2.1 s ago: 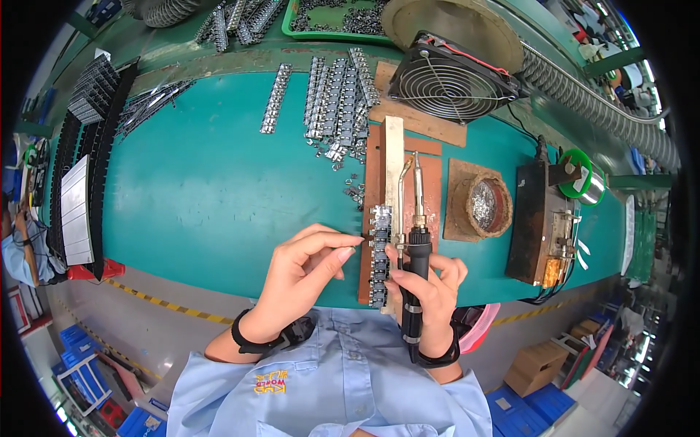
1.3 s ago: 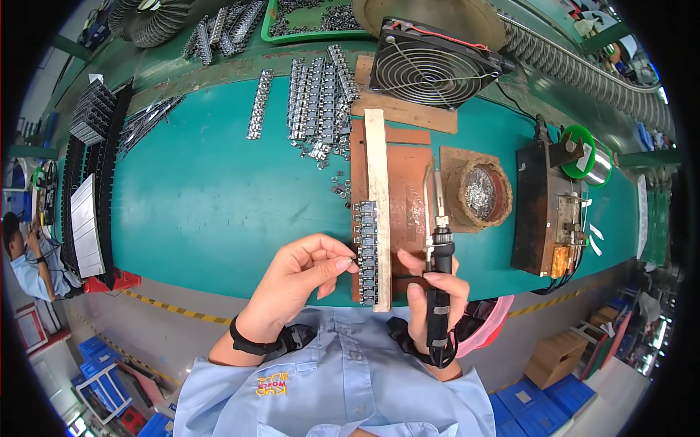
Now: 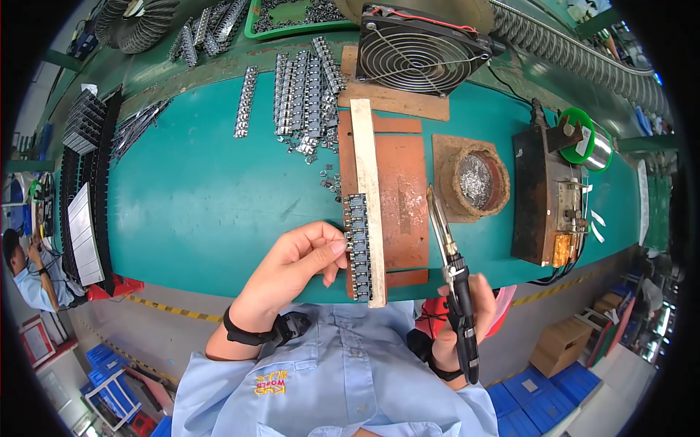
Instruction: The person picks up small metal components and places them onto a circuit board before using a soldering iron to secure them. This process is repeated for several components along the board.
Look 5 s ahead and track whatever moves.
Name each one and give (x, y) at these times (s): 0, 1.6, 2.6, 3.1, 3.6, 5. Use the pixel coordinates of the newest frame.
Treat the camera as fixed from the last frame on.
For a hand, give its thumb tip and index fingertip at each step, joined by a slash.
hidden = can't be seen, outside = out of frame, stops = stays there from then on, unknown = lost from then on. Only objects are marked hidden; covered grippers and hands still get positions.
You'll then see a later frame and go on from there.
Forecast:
black-handled soldering iron: (457, 282) (438, 313) (420, 311) (423, 306) (421, 309) (467, 255)
left hand: (340, 241)/(346, 251) (346, 245)/(344, 255) (348, 243)/(346, 254) (348, 243)/(346, 256) (347, 242)/(345, 255) (309, 202)/(306, 191)
right hand: (442, 334)/(473, 282) (425, 337)/(457, 309) (413, 340)/(441, 319) (420, 339)/(447, 316) (419, 342)/(443, 319) (452, 276)/(475, 257)

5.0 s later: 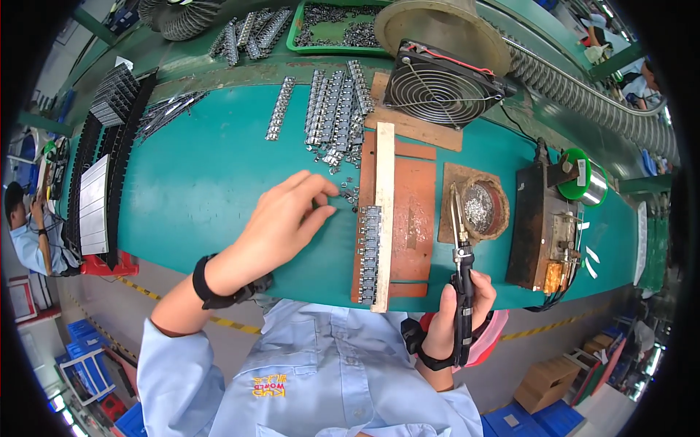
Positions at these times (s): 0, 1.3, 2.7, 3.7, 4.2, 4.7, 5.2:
black-handled soldering iron: (464, 273) (458, 274) (456, 275) (425, 327) (415, 327) (421, 324) (423, 327)
left hand: (327, 209)/(325, 198) (346, 265)/(346, 258) (348, 259)/(347, 256) unknown
right hand: (448, 291)/(471, 276) (440, 288)/(467, 275) (438, 291)/(464, 277) (414, 355)/(445, 335) (405, 355)/(431, 337) (413, 353)/(435, 331) (416, 353)/(439, 334)

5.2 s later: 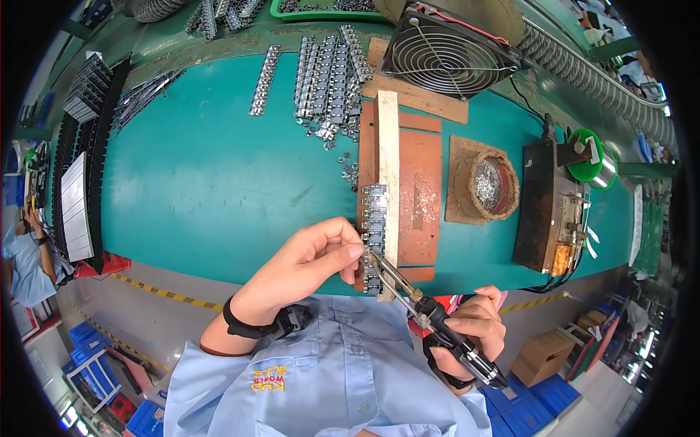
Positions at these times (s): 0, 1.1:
black-handled soldering iron: (433, 316) (500, 282)
right hand: (427, 344)/(451, 324) (478, 293)/(505, 284)

